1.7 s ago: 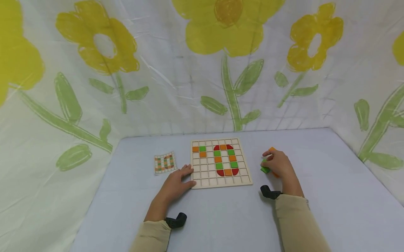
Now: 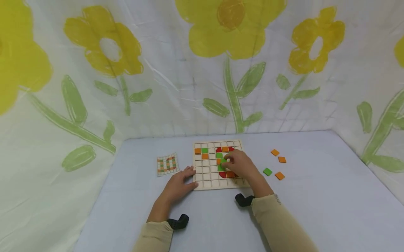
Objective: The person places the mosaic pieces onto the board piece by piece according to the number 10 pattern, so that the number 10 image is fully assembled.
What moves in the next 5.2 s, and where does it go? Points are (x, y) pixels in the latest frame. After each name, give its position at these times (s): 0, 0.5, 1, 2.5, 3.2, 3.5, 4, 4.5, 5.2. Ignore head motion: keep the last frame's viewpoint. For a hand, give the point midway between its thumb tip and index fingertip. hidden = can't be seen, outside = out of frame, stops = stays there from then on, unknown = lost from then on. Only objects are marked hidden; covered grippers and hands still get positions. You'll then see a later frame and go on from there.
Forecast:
green square tile: (223, 162) (205, 162) stops
orange square tile: (282, 160) (282, 160) (282, 160) (280, 160) (268, 160) (267, 159) (261, 156) (216, 164) (206, 168)
right hand: (220, 162) (202, 163) (202, 164) (275, 159) (266, 160) (267, 160) (260, 158) (215, 165) (205, 168)

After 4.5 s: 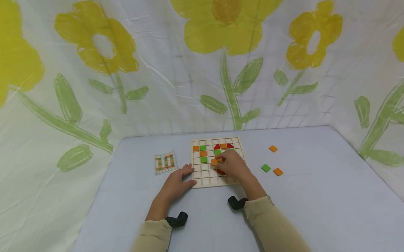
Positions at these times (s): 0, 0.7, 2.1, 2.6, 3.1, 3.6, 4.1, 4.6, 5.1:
orange square tile: (215, 162) (204, 166) stops
green square tile: (266, 168) (266, 168) (265, 167) (262, 161) (245, 155) (207, 172) stops
right hand: (214, 163) (203, 166) (264, 168) (259, 162) (242, 157) (204, 173) (203, 174) (205, 170) (253, 148)

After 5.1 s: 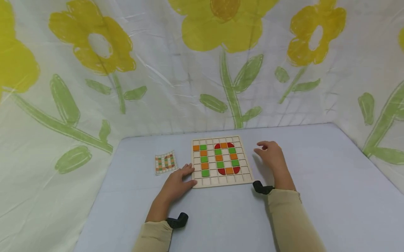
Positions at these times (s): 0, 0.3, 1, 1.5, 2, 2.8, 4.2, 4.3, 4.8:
orange square tile: (275, 147) (275, 147) (273, 152) (271, 153) (267, 153) (218, 163) (213, 173) stops
orange square tile: (279, 171) (279, 171) (279, 171) (279, 171) (279, 171) (279, 171) (279, 171) (278, 170) (269, 165)
right hand: (254, 147) (267, 148) (268, 152) (268, 153) (265, 153) (216, 165) (234, 162) (248, 161) (268, 166)

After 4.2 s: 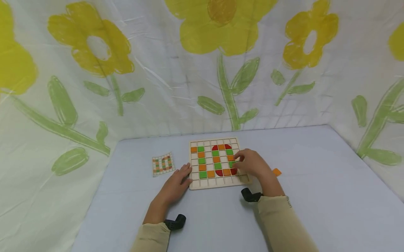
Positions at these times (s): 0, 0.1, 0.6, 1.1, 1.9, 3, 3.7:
orange square tile: (276, 172) (275, 171) (266, 166) (258, 161) (217, 164) (195, 176) (195, 176)
right hand: (232, 163) (245, 162) (265, 168) (256, 160) (214, 165) (194, 175) (232, 166)

